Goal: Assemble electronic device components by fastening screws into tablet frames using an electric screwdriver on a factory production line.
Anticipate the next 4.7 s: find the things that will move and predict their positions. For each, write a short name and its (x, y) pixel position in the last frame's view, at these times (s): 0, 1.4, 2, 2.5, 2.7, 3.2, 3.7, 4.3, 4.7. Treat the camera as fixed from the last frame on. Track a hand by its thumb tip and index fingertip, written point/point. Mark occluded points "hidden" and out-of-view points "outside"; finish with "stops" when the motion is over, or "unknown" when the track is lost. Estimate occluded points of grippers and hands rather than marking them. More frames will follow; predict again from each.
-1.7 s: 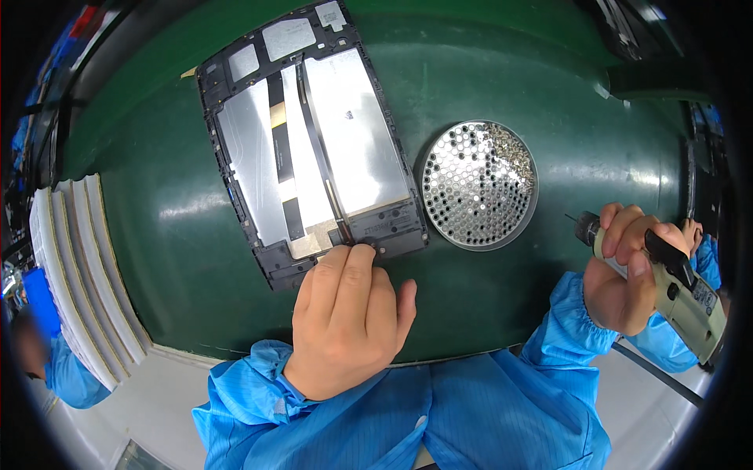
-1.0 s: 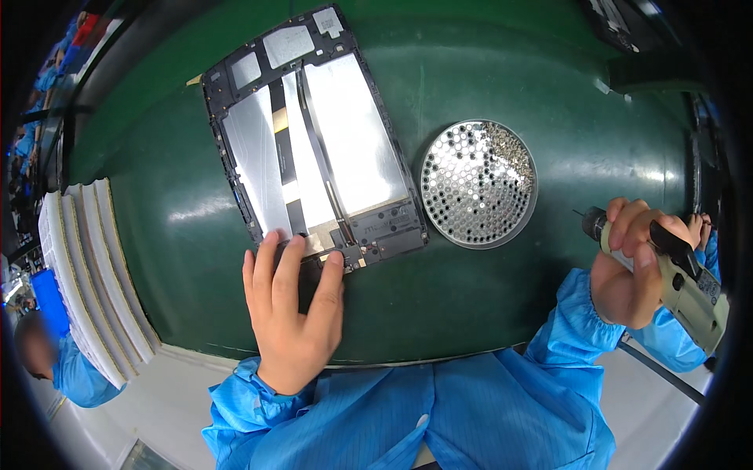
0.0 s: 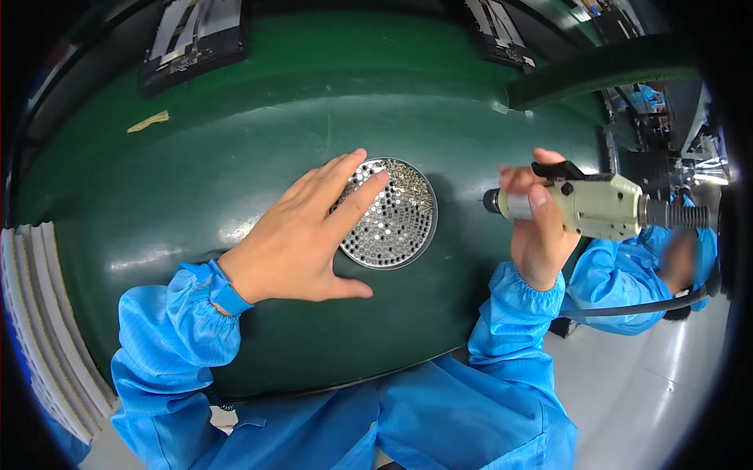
electric screwdriver: (591, 206) (536, 218) (577, 277) (580, 228) (555, 223) (537, 194) (519, 196) (561, 187) (573, 195)
black tablet frame with silver panel: (499, 28) (499, 28) (499, 28) (499, 28) (499, 28) (513, 9) outside (245, 154) (234, 211)
left hand: (358, 278)/(382, 173) (370, 274)/(383, 176) (363, 270)/(379, 176) (358, 263)/(373, 168) (357, 242)/(352, 153) (425, 58)/(435, 15) (358, 25)/outside (188, 245)/(194, 222) (251, 313)/(266, 279)
right hand: (530, 188)/(545, 147) (464, 214)/(489, 165) (527, 275)/(567, 201) (521, 207)/(541, 174) (498, 205)/(525, 171) (491, 209)/(523, 160) (486, 194)/(526, 147) (521, 176)/(536, 151) (527, 181)/(541, 153)

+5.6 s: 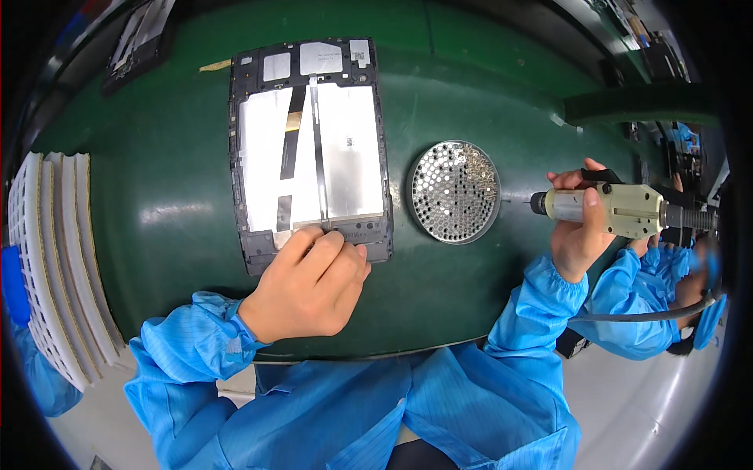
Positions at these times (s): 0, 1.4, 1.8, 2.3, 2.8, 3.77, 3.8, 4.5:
electric screwdriver: (618, 208) (486, 268) (496, 269) (501, 265) (498, 265) (605, 213) (607, 211) (590, 187)
black tablet frame with silver panel: (309, 153) (315, 150) (316, 151) (311, 151) (316, 152) (317, 134) stops
left hand: (353, 269)/(360, 253) (375, 259)/(397, 242) (375, 262)/(392, 244) (372, 264)/(387, 246) (374, 264)/(389, 246) (361, 256)/(384, 242) (361, 255)/(384, 241) (362, 257)/(389, 245)
right hand: (589, 194)/(590, 159) (455, 291)/(480, 221) (465, 291)/(487, 215) (467, 287)/(489, 211) (465, 285)/(485, 207) (565, 216)/(589, 158) (565, 205)/(587, 152) (533, 177)/(555, 137)

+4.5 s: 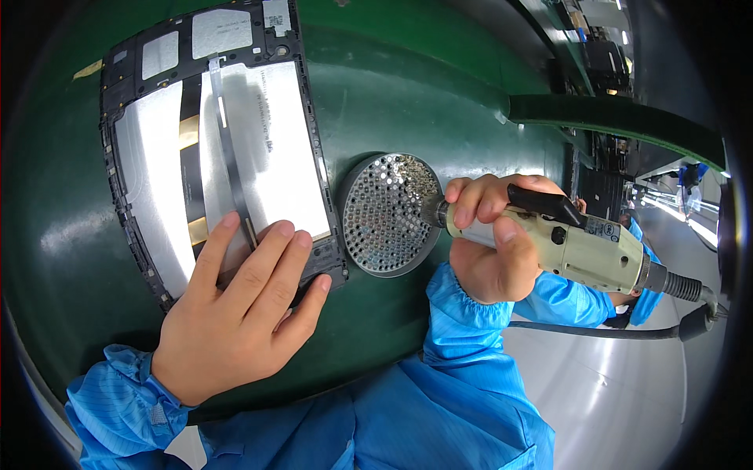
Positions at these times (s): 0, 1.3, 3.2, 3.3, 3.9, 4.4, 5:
electric screwdriver: (567, 244) (456, 446) (579, 345) (522, 415) (436, 462) (430, 462) (551, 375)
black tablet frame with silver panel: (218, 159) (221, 186) (214, 179) (208, 178) (201, 182) (205, 183) (195, 195)
left hand: (284, 300)/(315, 287) (295, 314)/(302, 299) (282, 316)/(290, 300) (281, 319)/(290, 299) (281, 324)/(284, 306) (287, 314)/(287, 303) (289, 316)/(286, 303)
right hand: (502, 224)/(533, 172) (397, 435)/(447, 409) (548, 345)/(605, 279) (471, 421)/(531, 375) (373, 435)/(415, 409) (361, 426)/(393, 404) (502, 373)/(563, 324)

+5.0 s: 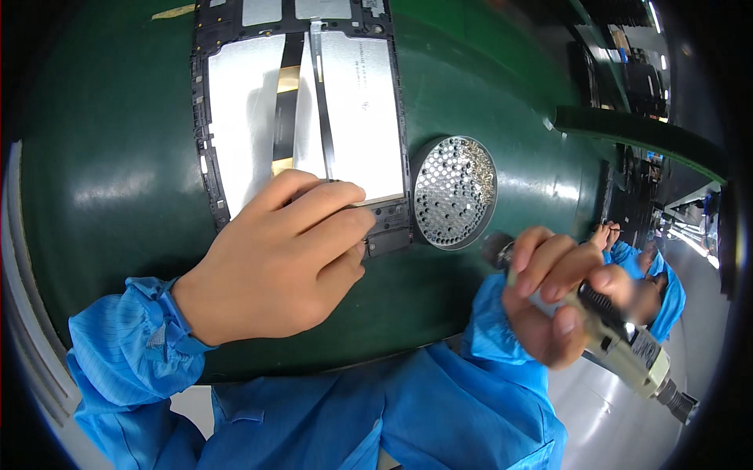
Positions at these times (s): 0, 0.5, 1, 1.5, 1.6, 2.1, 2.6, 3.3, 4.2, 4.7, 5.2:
electric screwdriver: (600, 327) (611, 282) (603, 254) (592, 244) (598, 244) (603, 233) (613, 243) (602, 230) (611, 262) (576, 245) (578, 228)
black tablet frame with silver panel: (301, 117) (358, 113) (440, 23) outside stops
left hand: (347, 270)/(349, 253) (327, 268)/(341, 253) (289, 171)/(310, 132) (312, 65)/(327, 19) (360, 149)/(394, 86) (408, 233)/(477, 145) (412, 237)/(474, 149) (416, 242)/(479, 153) (408, 231)/(474, 151) (411, 238)/(455, 152) (418, 233)/(469, 144)
right hand: (556, 327)/(609, 276) (582, 269)/(613, 232) (570, 229)/(596, 207) (560, 218)/(579, 198) (566, 217)/(587, 194) (571, 204)/(591, 182) (568, 217)/(588, 179) (558, 208)/(575, 171) (568, 236)/(594, 208) (539, 218)/(555, 199) (549, 208)/(570, 190)

